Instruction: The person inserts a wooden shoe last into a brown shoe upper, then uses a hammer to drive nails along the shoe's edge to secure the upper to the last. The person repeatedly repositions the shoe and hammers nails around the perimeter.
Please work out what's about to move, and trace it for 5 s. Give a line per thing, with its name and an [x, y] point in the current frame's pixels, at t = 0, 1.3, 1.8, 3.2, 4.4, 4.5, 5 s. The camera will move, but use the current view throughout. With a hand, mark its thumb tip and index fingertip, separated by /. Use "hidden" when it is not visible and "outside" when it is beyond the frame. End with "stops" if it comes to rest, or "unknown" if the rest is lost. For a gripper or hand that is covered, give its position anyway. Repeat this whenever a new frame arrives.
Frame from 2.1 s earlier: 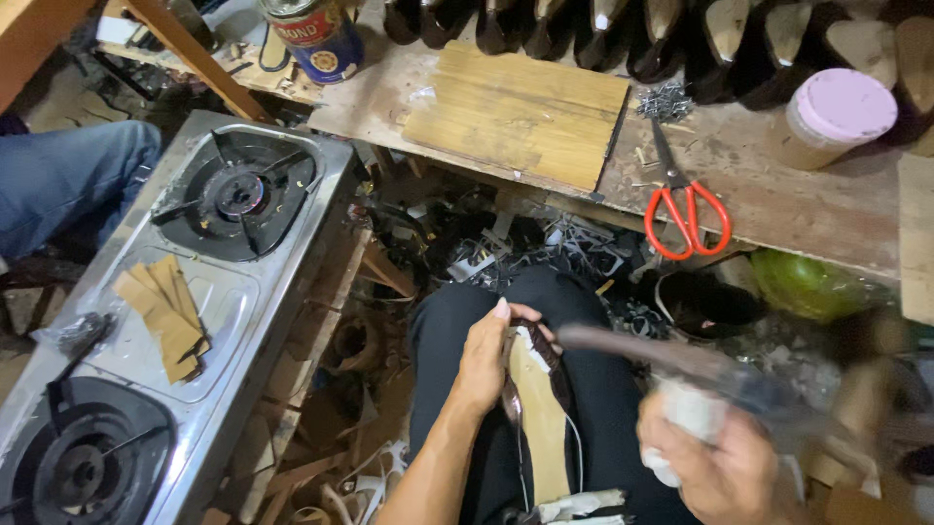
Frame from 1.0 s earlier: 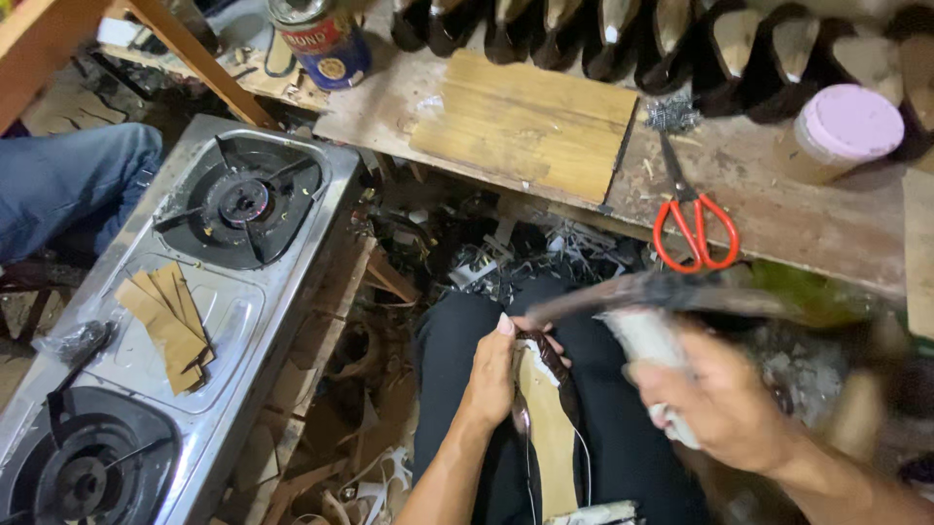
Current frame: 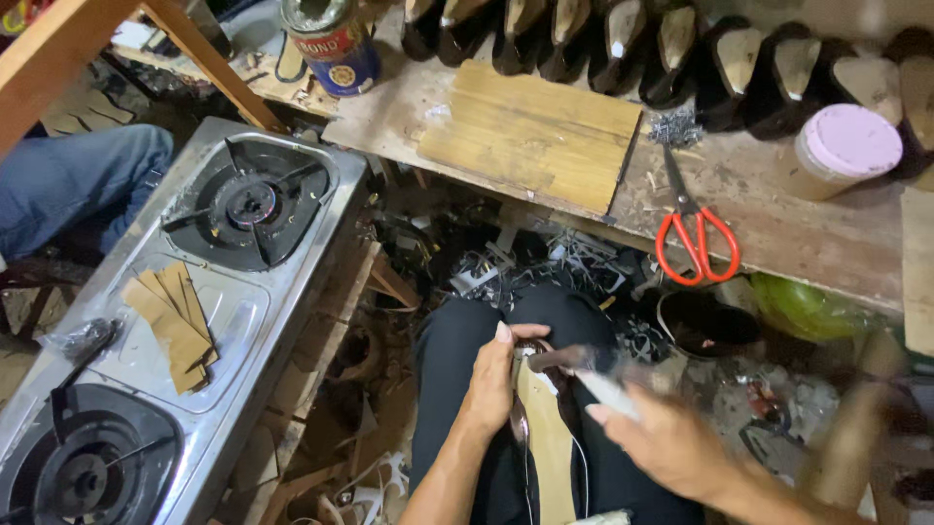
brown shoe on wooden last: [547, 435] [513, 475] [489, 476] [544, 482] [560, 396] [553, 393] [561, 427]
hammer with white-wrapped handle: [606, 386] [606, 441] [615, 460] [631, 429] [813, 258] stops
left hand: [498, 321]/[545, 329] [432, 394]/[502, 406] [404, 405]/[467, 413] [484, 406]/[547, 431] [436, 311]/[475, 279] [452, 332]/[468, 277] [503, 394]/[521, 338]
right hand: [608, 417]/[606, 386] [624, 480]/[608, 427] [601, 481]/[596, 432] [688, 454]/[644, 434] [583, 420]/[576, 387] [581, 421]/[574, 389] [562, 424]/[555, 393]

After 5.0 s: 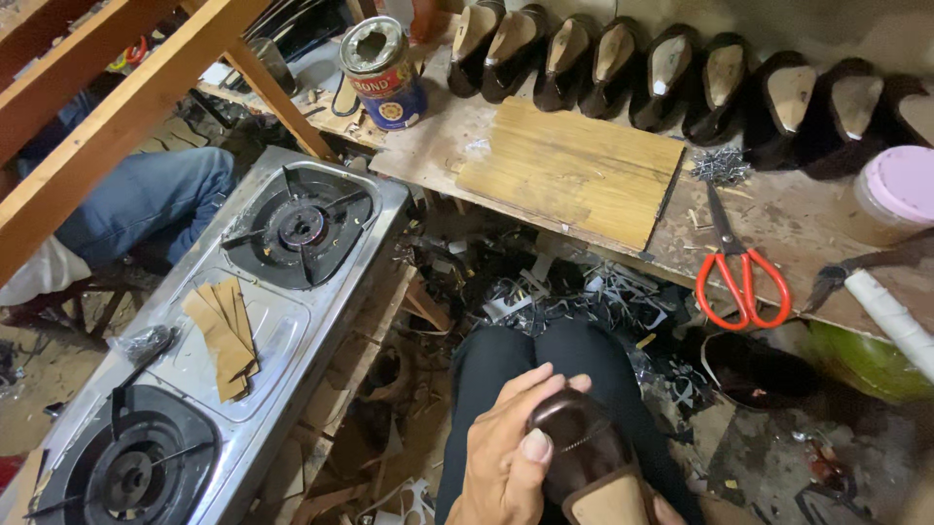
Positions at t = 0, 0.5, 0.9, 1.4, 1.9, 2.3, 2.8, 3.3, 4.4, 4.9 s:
brown shoe on wooden last: [595, 474] [573, 482] [544, 443] [585, 514] [583, 519] [574, 523] outside [561, 505] [581, 513] [575, 512]
left hand: [536, 435]/[557, 378] [500, 406]/[538, 403] [462, 357]/[509, 336] [531, 477]/[542, 407] outside/[550, 411] outside/[545, 401] outside/[569, 423] [571, 471]/[541, 385] [565, 445]/[566, 385] [555, 433]/[554, 390]
right hand: [597, 469]/[590, 435] [599, 468]/[590, 435] [605, 486]/[594, 449] outside/[586, 409] [593, 521]/[572, 412] outside/[563, 427] outside/[567, 448] [579, 462]/[567, 401] [599, 443]/[596, 418] [614, 447]/[607, 418]

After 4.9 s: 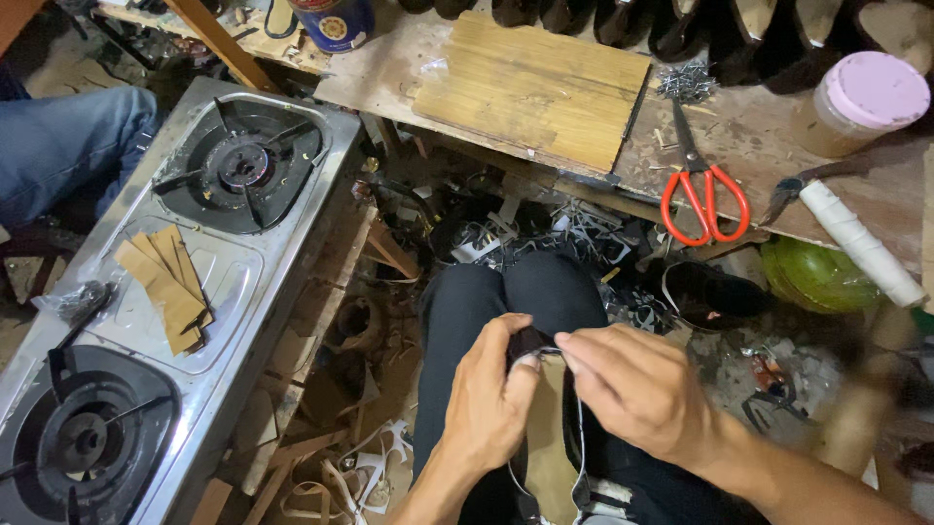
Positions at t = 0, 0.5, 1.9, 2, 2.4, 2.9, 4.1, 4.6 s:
brown shoe on wooden last: [546, 430] [524, 435] [541, 415] [531, 416] [520, 413] [549, 417] [583, 405] [578, 406]
pincers with white-wrapped handles: [604, 502] [597, 502] [594, 392] [594, 377] [697, 121] [645, 326] [656, 385] [651, 389]
left hand: [524, 360]/[522, 320] [514, 373]/[508, 332] [528, 366]/[516, 304] [514, 368]/[501, 311] [502, 375]/[489, 319] [540, 377]/[503, 308] [602, 401]/[575, 317] [599, 417]/[567, 325]
right hand: [582, 367]/[575, 339] [600, 516]/[597, 476] [592, 404]/[573, 363] [593, 388]/[576, 351] [699, 147]/[694, 134] [647, 336]/[646, 337] [669, 412]/[638, 387] [660, 410]/[627, 370]

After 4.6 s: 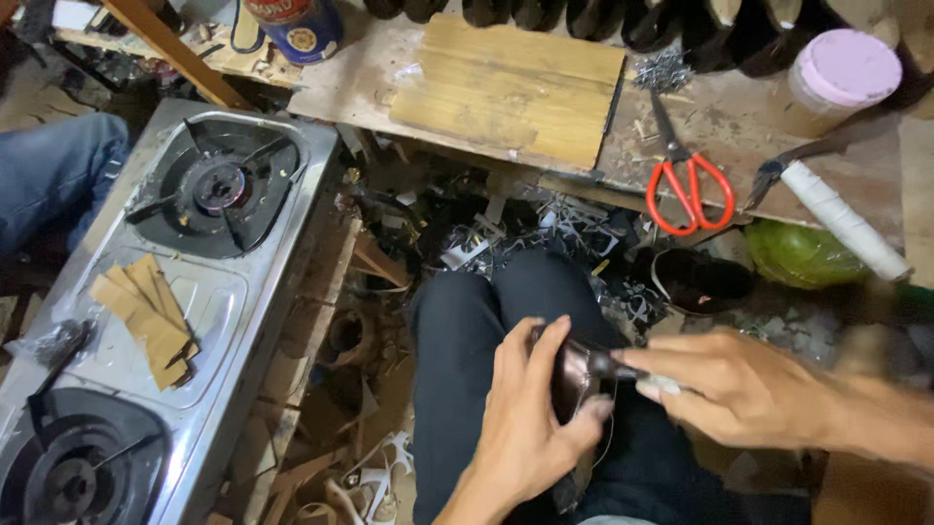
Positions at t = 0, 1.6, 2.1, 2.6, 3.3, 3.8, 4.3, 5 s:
brown shoe on wooden last: [575, 401] [157, 188] [184, 155] [275, 291] [504, 321] [503, 322] [503, 324] [512, 313]
pincers with white-wrapped handles: [645, 379] hidden hidden hidden [531, 384] [541, 383] [528, 381] [542, 365]
left hand: [597, 410]/[558, 321] [202, 234]/[182, 234] [206, 216]/[129, 142] [286, 374]/[228, 311] [469, 379]/[462, 339] [484, 385]/[472, 347] [470, 370]/[468, 335] [500, 346]/[501, 308]

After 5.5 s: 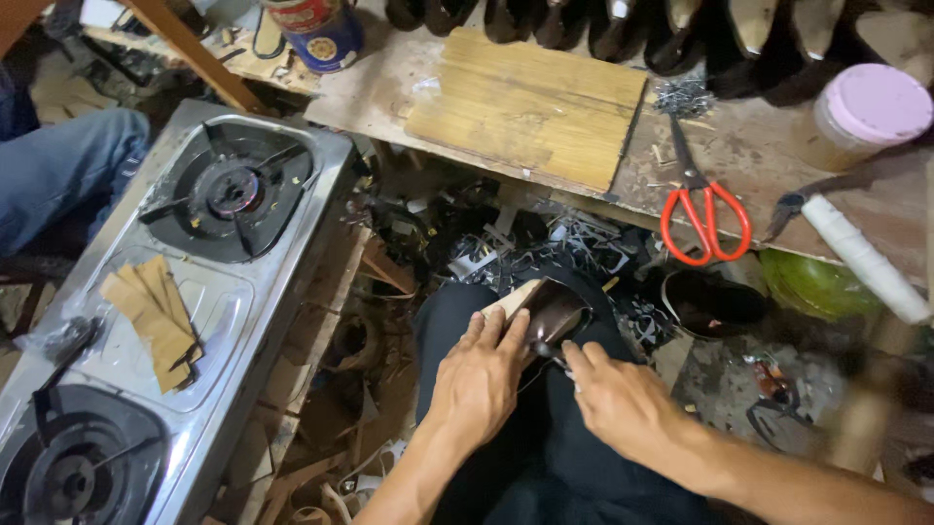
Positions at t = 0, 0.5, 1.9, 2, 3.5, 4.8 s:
brown shoe on wooden last: [525, 328] [535, 334] [515, 351] [512, 350] [518, 336] [535, 299]
pincers with white-wrapped handles: [565, 366] [598, 368] [573, 357] [576, 361] [544, 424] [581, 423]
left hand: [525, 352]/[520, 308] [535, 361]/[533, 308] [515, 346]/[516, 306] [487, 352]/[496, 323] [495, 389]/[485, 314] [496, 330]/[479, 269]
right hand: [583, 380]/[571, 336] [599, 373]/[591, 368] [576, 370]/[593, 373] [573, 371]/[590, 374] [531, 419]/[537, 398] [576, 435]/[558, 411]

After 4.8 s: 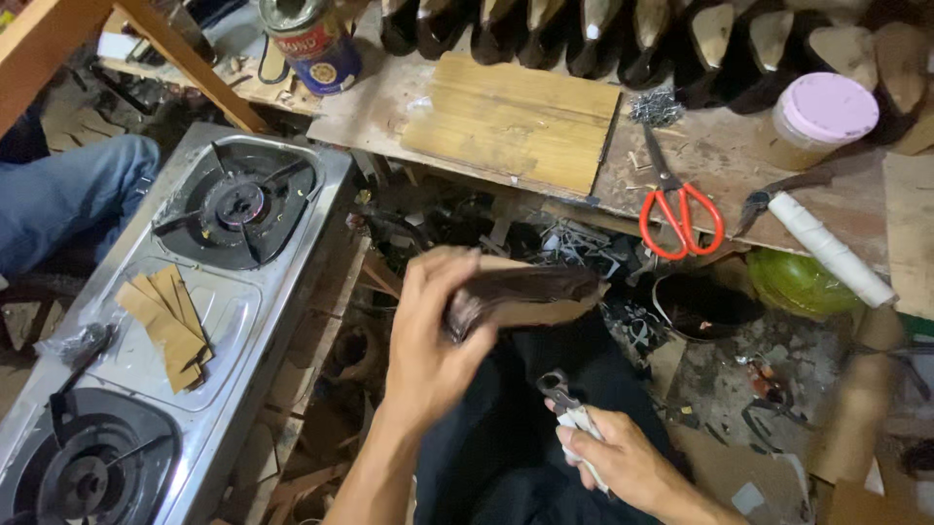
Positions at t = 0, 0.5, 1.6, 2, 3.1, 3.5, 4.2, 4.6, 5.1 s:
brown shoe on wooden last: [522, 296] [513, 322] [535, 324] [532, 322] [541, 322] [538, 322] [506, 328] stops
pincers with white-wrapped handles: [575, 423] [529, 386] [559, 378] [555, 360] [603, 360] [576, 348] [574, 333] [519, 356] [612, 326]
left hand: [487, 327]/[470, 269] [475, 385]/[481, 336] [507, 366]/[512, 317] [511, 352]/[513, 306] [518, 349]/[517, 286] [526, 345]/[515, 287] [439, 365]/[445, 337] [443, 362]/[452, 331] [442, 360]/[451, 330]
right hand: [570, 434]/[553, 412] [538, 402]/[517, 367] [558, 395]/[552, 378] [588, 391]/[565, 336] [588, 359]/[593, 339] [577, 363]/[594, 373] [568, 346]/[585, 353] [518, 369]/[528, 365] [599, 324]/[593, 323]

